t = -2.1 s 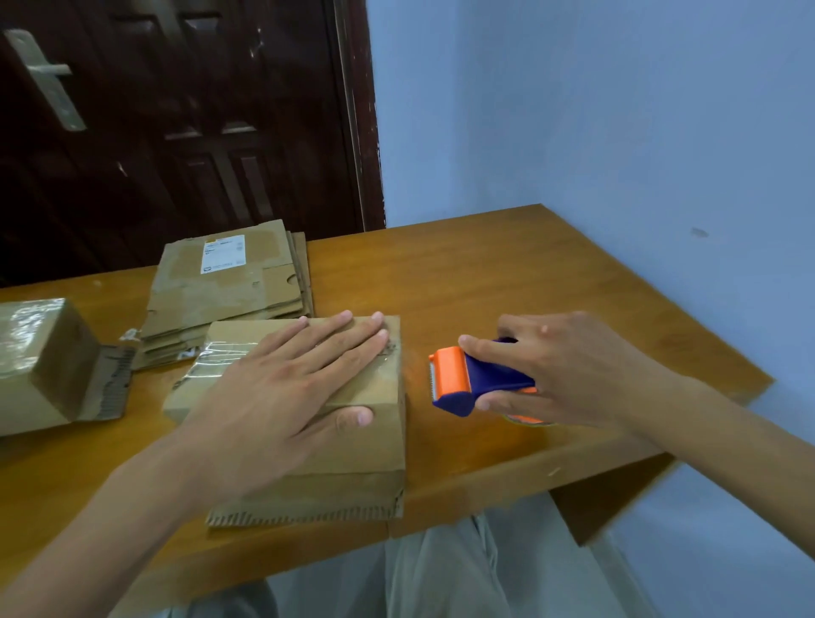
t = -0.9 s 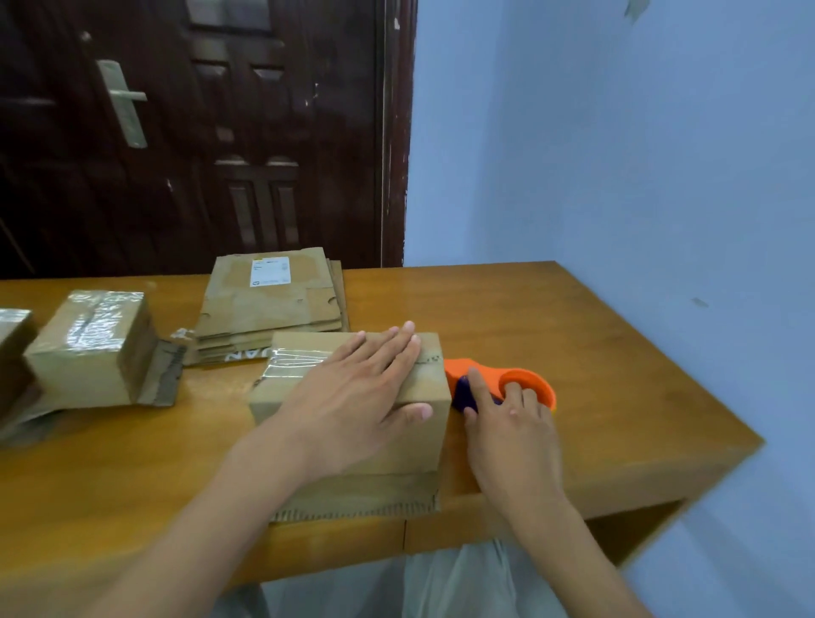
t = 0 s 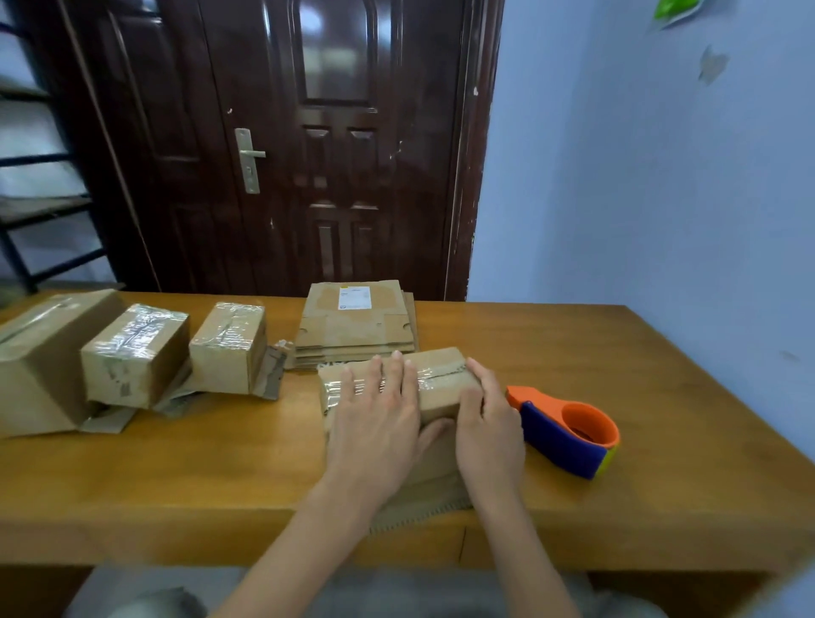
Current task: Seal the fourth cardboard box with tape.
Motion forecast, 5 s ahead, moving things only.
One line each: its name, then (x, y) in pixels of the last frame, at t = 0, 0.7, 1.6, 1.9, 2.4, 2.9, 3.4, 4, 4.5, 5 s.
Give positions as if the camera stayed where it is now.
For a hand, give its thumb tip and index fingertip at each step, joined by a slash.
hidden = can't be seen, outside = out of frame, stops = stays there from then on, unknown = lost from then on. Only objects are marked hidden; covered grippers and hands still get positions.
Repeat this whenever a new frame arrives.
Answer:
brown cardboard box: (401, 427) (390, 407) (408, 402) (417, 383) (429, 378) (433, 363) stops
orange and blue tape dispenser: (564, 431) (564, 431) (564, 431) (540, 425) (555, 408) (552, 404) (528, 413) (528, 377) (564, 362) (554, 380)
left hand: (443, 415)/(400, 360) (361, 377)/(369, 373) (403, 419)/(416, 387) (431, 391)/(434, 370) (434, 347)/(447, 348) (507, 355)/(523, 370) (477, 370)/(487, 394) (379, 350)/(394, 372) (361, 367)/(379, 386) (372, 374)/(386, 396)
right hand: (474, 379)/(467, 354) (474, 394)/(469, 372) (444, 323)/(446, 311) (517, 397)/(547, 395) (559, 411)/(555, 381) (574, 396)/(559, 357) (543, 407)/(527, 369) (533, 361)/(506, 350) (558, 342)/(542, 340) (550, 357)/(535, 363)

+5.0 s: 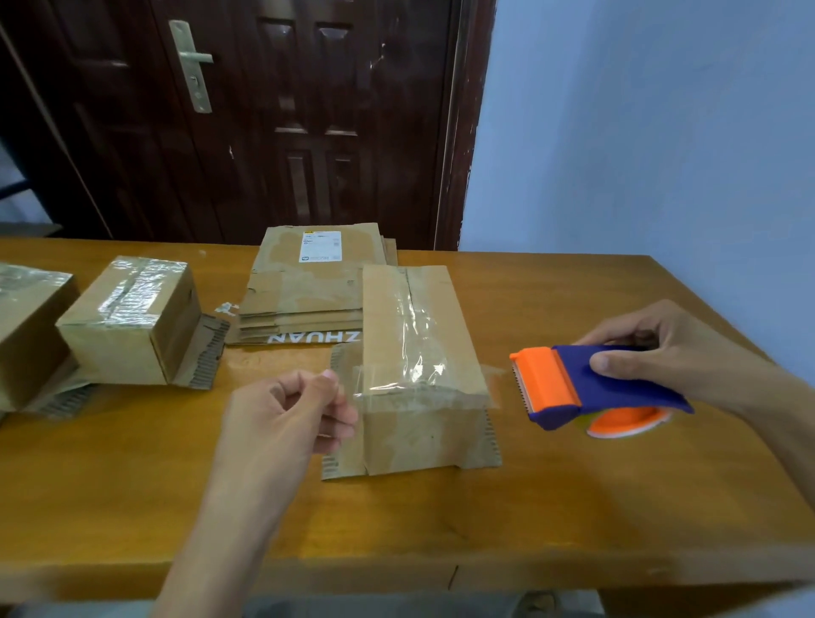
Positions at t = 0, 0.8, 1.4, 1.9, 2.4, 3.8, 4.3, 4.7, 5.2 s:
brown cardboard box: (418, 372) (418, 372) (436, 365) (435, 367) (436, 383) (441, 389) (430, 376) stops
orange and blue tape dispenser: (599, 386) (548, 413) (584, 389) (566, 365) (554, 385) (598, 413) stops
left hand: (326, 371)/(347, 402) (397, 348)/(416, 320) (419, 366)/(447, 343) (418, 362)/(448, 345) (425, 364)/(450, 345) (421, 363)/(454, 345) (370, 360)/(410, 319) (378, 377)/(403, 344) (391, 394)/(399, 345)
right hand: (598, 353)/(568, 356) (536, 378)/(529, 387) (567, 357)/(559, 367) (517, 334)/(547, 332) (500, 331)/(540, 292) (507, 395)/(527, 331) (496, 410)/(490, 348) (512, 371)/(474, 358) (483, 376)/(476, 356)

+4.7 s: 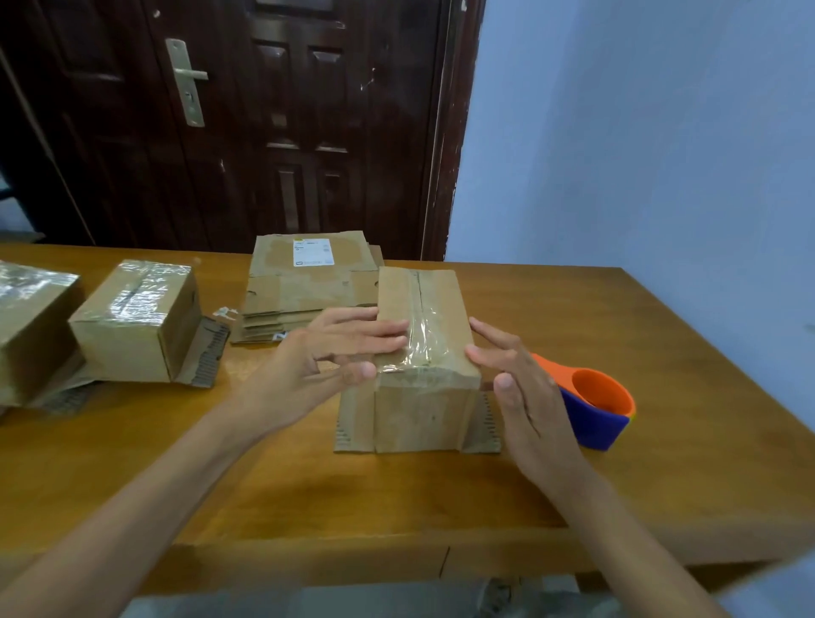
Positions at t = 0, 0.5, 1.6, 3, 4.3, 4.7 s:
brown cardboard box: (423, 363) (423, 363) (424, 365) (383, 389) (394, 356) (394, 356)
orange and blue tape dispenser: (586, 403) (586, 403) (586, 403) (586, 403) (616, 444) (602, 478)
left hand: (377, 367)/(399, 339) (389, 383)/(396, 340) (411, 366)/(403, 344) (342, 394)/(371, 348) (537, 422)/(550, 386) (542, 454)/(542, 457)
right hand: (498, 360)/(463, 351) (473, 364)/(465, 349) (429, 371)/(460, 344) (411, 296)/(385, 281) (627, 483)/(630, 386) (616, 519)/(611, 413)

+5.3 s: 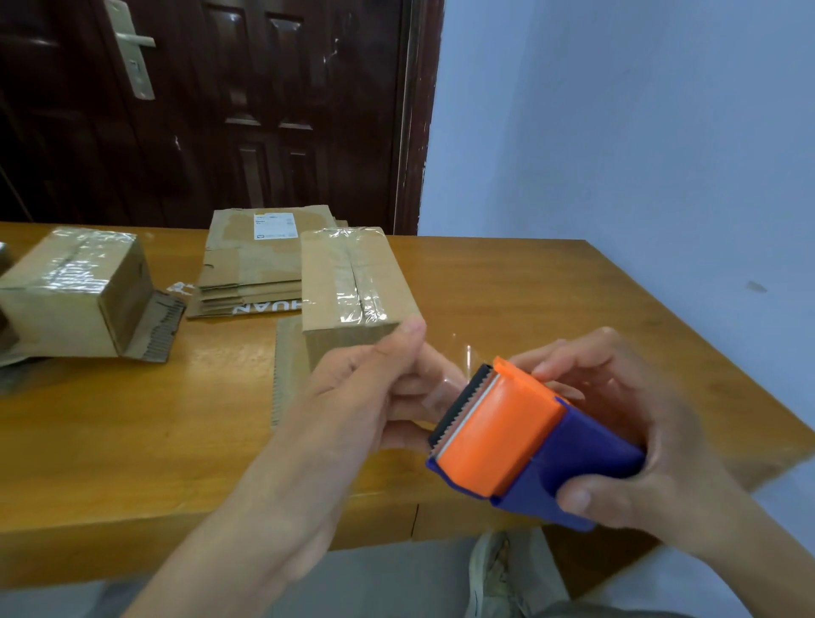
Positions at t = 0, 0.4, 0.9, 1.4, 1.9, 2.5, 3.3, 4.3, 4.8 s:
brown cardboard box: (354, 321) (354, 321) (354, 321) (354, 321) (354, 321) (354, 321) (364, 304) (380, 300) (378, 304)
orange and blue tape dispenser: (535, 449) (511, 401) (473, 324) (527, 280) (505, 281) (533, 291) (476, 338) (513, 314) (505, 283)
left hand: (436, 307)/(460, 399) (426, 330)/(431, 364) (355, 293)/(371, 307) (277, 299)/(299, 309) (275, 289)/(294, 335) (257, 309)/(274, 356) (302, 312)/(329, 369) (357, 294)/(387, 285) (353, 297)/(386, 286)
right hand: (533, 518)/(518, 382) (527, 426)/(504, 341) (481, 327)/(465, 338) (549, 271)/(523, 298) (508, 260)/(538, 289) (543, 277)/(556, 306) (480, 324)/(504, 353) (508, 305)/(533, 326) (468, 279)/(517, 288)

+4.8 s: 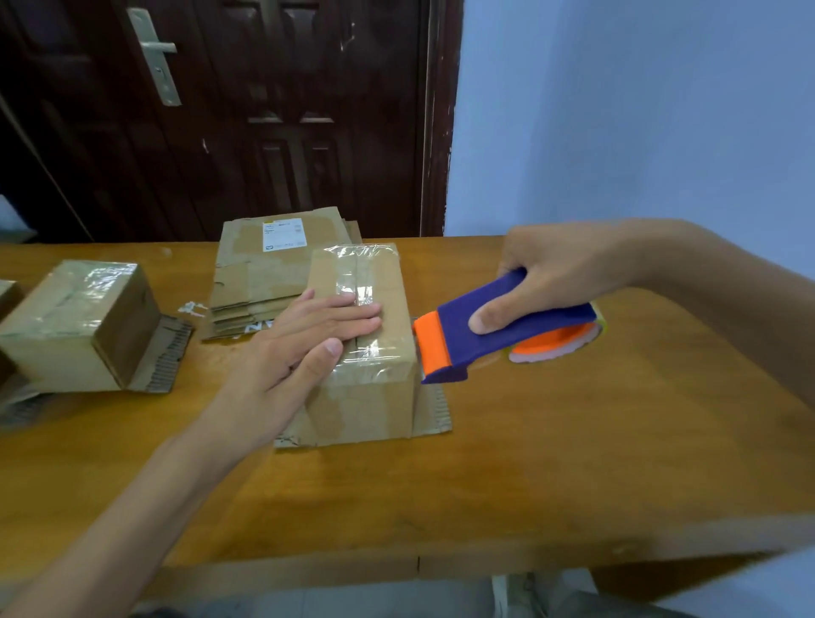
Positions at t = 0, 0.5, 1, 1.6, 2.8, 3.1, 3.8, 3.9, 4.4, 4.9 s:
brown cardboard box: (363, 348) (361, 361) (358, 364) (352, 349) (351, 359) (346, 360) (351, 358) (348, 360) (314, 380) (275, 387)
orange and blue tape dispenser: (507, 326) (510, 327) (492, 358) (503, 379) stops
left hand: (339, 336)/(377, 321) (346, 335)/(381, 320) (340, 330)/(383, 319) (295, 313)/(361, 276) (321, 371)/(341, 320) (348, 363)/(345, 322) (320, 359)/(344, 320) (320, 361)/(344, 323) (292, 379)/(319, 339) (247, 386)/(263, 326)
right hand: (465, 318)/(524, 327) (450, 329)/(499, 299) (477, 363)/(522, 371) (406, 377)/(412, 328) (412, 362)/(405, 332) (350, 365)/(395, 337) (424, 349)/(401, 337) (410, 352)/(397, 338) (370, 372)/(376, 352) (330, 375)/(340, 347)

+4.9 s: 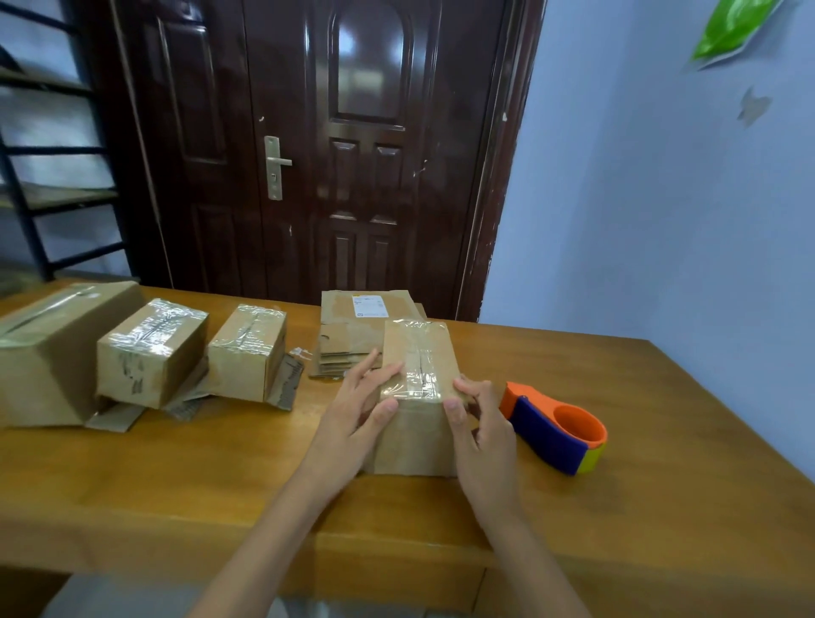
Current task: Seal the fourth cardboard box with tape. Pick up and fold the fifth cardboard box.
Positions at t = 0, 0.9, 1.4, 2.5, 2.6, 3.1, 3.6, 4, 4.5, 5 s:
brown cardboard box: (418, 398) (496, 371) (484, 367) (511, 358) (513, 344) (502, 378) (497, 356) (500, 350) (521, 342) (521, 342)
left hand: (397, 395)/(403, 360) (496, 354)/(494, 338) (455, 331)/(459, 341) (487, 406)/(471, 337) (479, 394)/(467, 329) (466, 318)/(455, 312) (478, 332)/(470, 310) (489, 330)/(476, 316) (315, 294)/(311, 282) (188, 361)/(200, 343)
right hand: (451, 397)/(452, 381) (532, 356)/(540, 354) (511, 323)/(520, 339) (598, 327)/(556, 333) (615, 310)/(556, 328) (527, 309)/(517, 299) (498, 299)/(489, 283) (530, 288)/(526, 299) (368, 283)/(355, 278) (196, 323)/(267, 301)

